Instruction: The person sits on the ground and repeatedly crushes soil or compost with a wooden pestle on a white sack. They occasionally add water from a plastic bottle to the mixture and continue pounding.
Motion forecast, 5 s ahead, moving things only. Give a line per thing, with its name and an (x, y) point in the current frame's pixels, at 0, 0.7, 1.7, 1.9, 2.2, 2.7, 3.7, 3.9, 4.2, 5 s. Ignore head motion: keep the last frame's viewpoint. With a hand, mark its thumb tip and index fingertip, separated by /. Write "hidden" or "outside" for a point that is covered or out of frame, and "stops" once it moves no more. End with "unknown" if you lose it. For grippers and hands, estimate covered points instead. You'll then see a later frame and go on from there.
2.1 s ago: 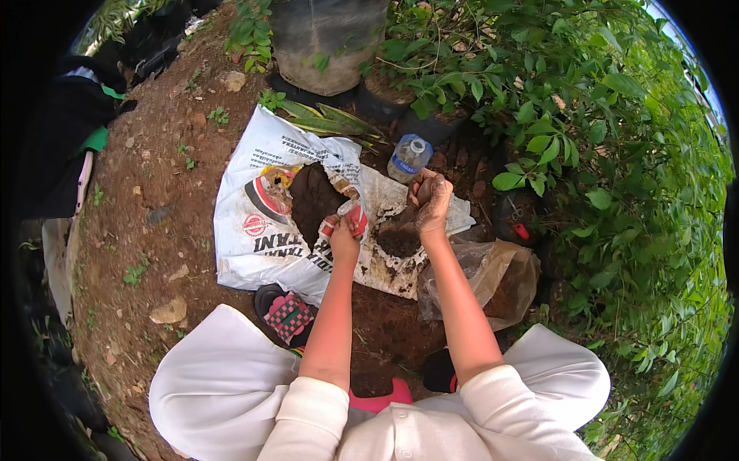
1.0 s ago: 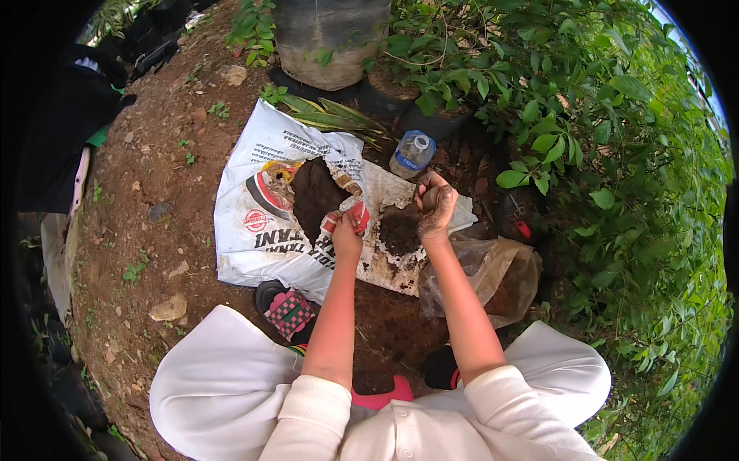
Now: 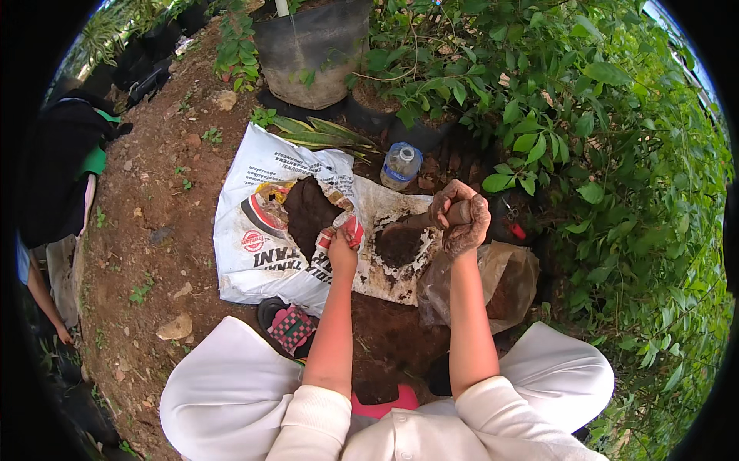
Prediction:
small shovel with wooden handle: (434, 219) (453, 210) (434, 191) (421, 198) (426, 208) (393, 215) (426, 220) (425, 219) (410, 219) (408, 219)
left hand: (357, 246)/(347, 231) (374, 196)/(372, 180) (355, 185)/(356, 178) (356, 225)/(355, 219) (376, 277)/(371, 262) (381, 282)/(372, 262) (377, 268)/(374, 251) (375, 267)/(368, 253) (372, 268)/(367, 260) (374, 271)/(370, 260)
right hand: (477, 194)/(437, 204) (522, 196)/(488, 204) (473, 171)/(440, 180) (448, 171)/(418, 181) (455, 178)/(426, 189) (408, 182)/(393, 193) (443, 197)/(445, 209) (446, 200)/(450, 214) (407, 207)/(414, 217) (408, 211)/(413, 216)

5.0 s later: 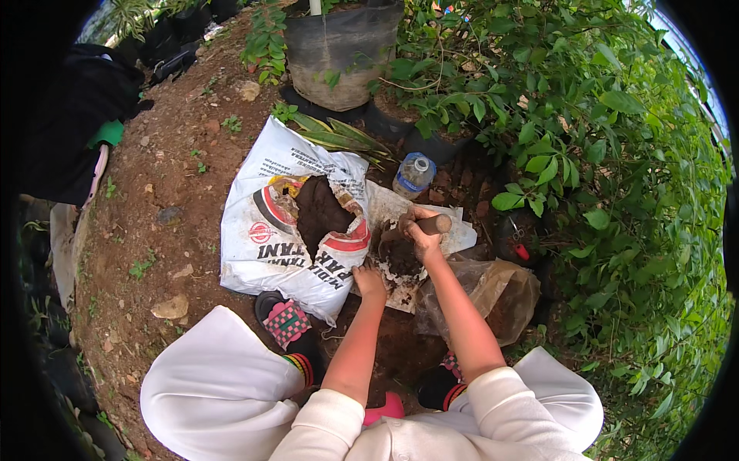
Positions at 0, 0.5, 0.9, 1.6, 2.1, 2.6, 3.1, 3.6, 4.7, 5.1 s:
small shovel with wooden handle: (411, 229) (453, 227) (435, 231) (429, 220) (414, 217) (357, 185) (360, 198) stops
translucent brownish plastic bag: (484, 301) (484, 301) (484, 301) (484, 301) (484, 301) (484, 301) (477, 305) (483, 298) (490, 286) (487, 286)
left hand: (373, 278)/(369, 268) (374, 278)/(370, 264) (373, 276)/(369, 261) (364, 276)/(361, 269) (368, 276)/(366, 267) (369, 273)/(368, 260) (432, 283)/(420, 281) (421, 274)/(419, 275) (432, 330)/(432, 317) (436, 311)/(438, 289)
right hand: (412, 221)/(416, 226) (476, 212)/(478, 222) (434, 216)/(438, 221) (430, 194)/(432, 201) (407, 190)/(412, 196) (354, 204)/(373, 185) (510, 285)/(527, 286) (508, 276)/(506, 268) (515, 266)/(515, 255) (527, 275)/(531, 263)

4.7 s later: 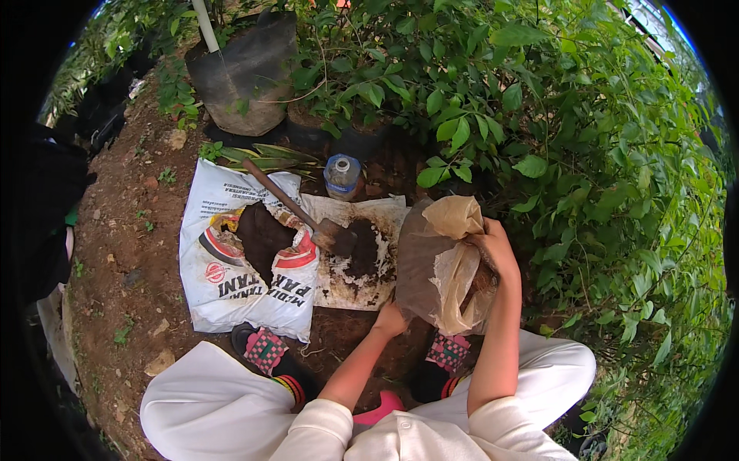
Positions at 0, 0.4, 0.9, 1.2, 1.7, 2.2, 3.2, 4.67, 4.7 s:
small shovel with wooden handle: (300, 214) (300, 214) (300, 214) (293, 189) (328, 208) (370, 215) (370, 219) (357, 234) (361, 235)
left hand: (409, 320)/(406, 307) (406, 301)/(401, 279) (421, 294)/(414, 270) (372, 274)/(364, 261) (306, 250)/(290, 243) (275, 249)/(267, 251) (325, 271)/(307, 243) (346, 292)/(333, 274) (355, 297)/(340, 279)
right hand: (465, 238)/(464, 226) (486, 243)/(488, 230) (333, 219)/(333, 207) (291, 190)/(299, 172) (311, 195)/(319, 194) (376, 187)/(386, 200) (367, 199)/(373, 206) (344, 218)/(357, 214) (349, 224)/(359, 216)

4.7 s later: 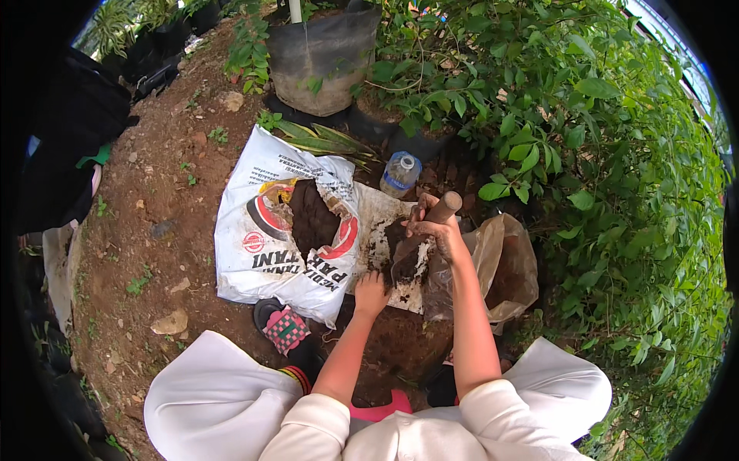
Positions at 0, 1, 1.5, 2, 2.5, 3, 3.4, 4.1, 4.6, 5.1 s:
small shovel with wooden handle: (423, 229) (427, 217) (428, 207) (471, 227) (419, 202) (425, 217) (417, 205) (356, 208) (347, 212) (349, 216)
left hand: (388, 289)/(378, 270) (403, 298)/(365, 268) (401, 299)/(365, 268) unknown
right hand: (416, 216)/(427, 211) (422, 194)/(423, 204) (446, 162)/(446, 169) (518, 201)/(517, 203) (418, 187)/(425, 191) (421, 200)/(431, 210) (421, 180)/(431, 196) (389, 186)/(389, 183) (394, 209)/(399, 199) (391, 225)/(386, 214)

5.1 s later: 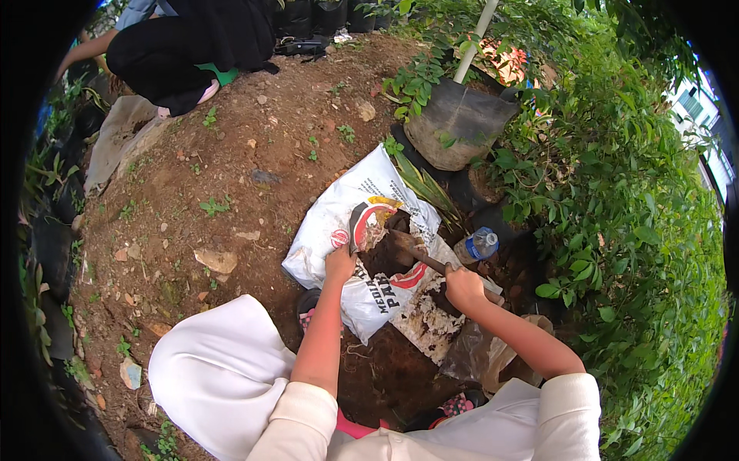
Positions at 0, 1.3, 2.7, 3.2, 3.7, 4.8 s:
small shovel with wooden handle: (427, 260) (417, 281) (488, 304) (490, 283) (503, 258) (502, 283)
white printed sack of potting soil: (361, 240) (364, 239) (391, 240) (393, 232) stops
left hand: (355, 254)/(346, 249) (354, 252)/(346, 250) (408, 300)/(414, 287) (402, 295)/(412, 279) (398, 297)/(410, 280) unknown
right hand: (454, 283)/(453, 273) (442, 301)/(443, 294) (515, 329)/(514, 315) (499, 286)/(499, 282) (525, 226)/(523, 246) (523, 260)/(514, 275)

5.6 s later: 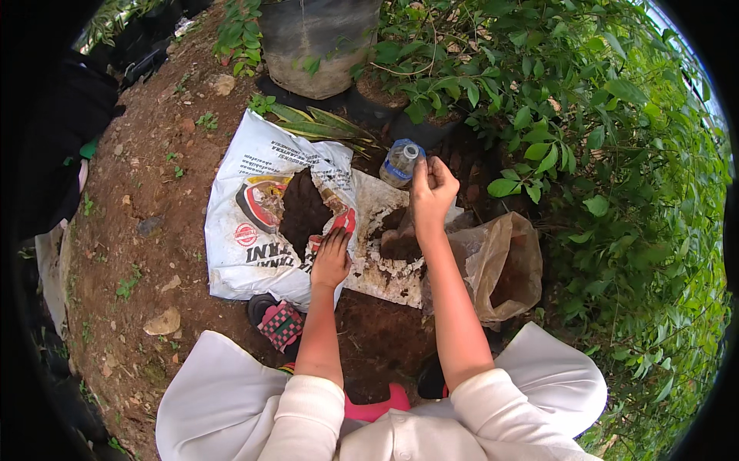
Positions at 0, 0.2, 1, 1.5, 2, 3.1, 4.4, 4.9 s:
small shovel with wooden handle: (411, 219) (419, 215) (404, 213) (413, 189) (410, 197) (401, 186) (419, 217) (416, 213)
right hand: (425, 156)/(427, 175) (442, 164)/(444, 192) (426, 148)/(427, 169) (449, 132)/(447, 161) (426, 134)/(430, 156) (410, 118)/(417, 139) (429, 152)/(437, 169) (440, 154)/(445, 176)

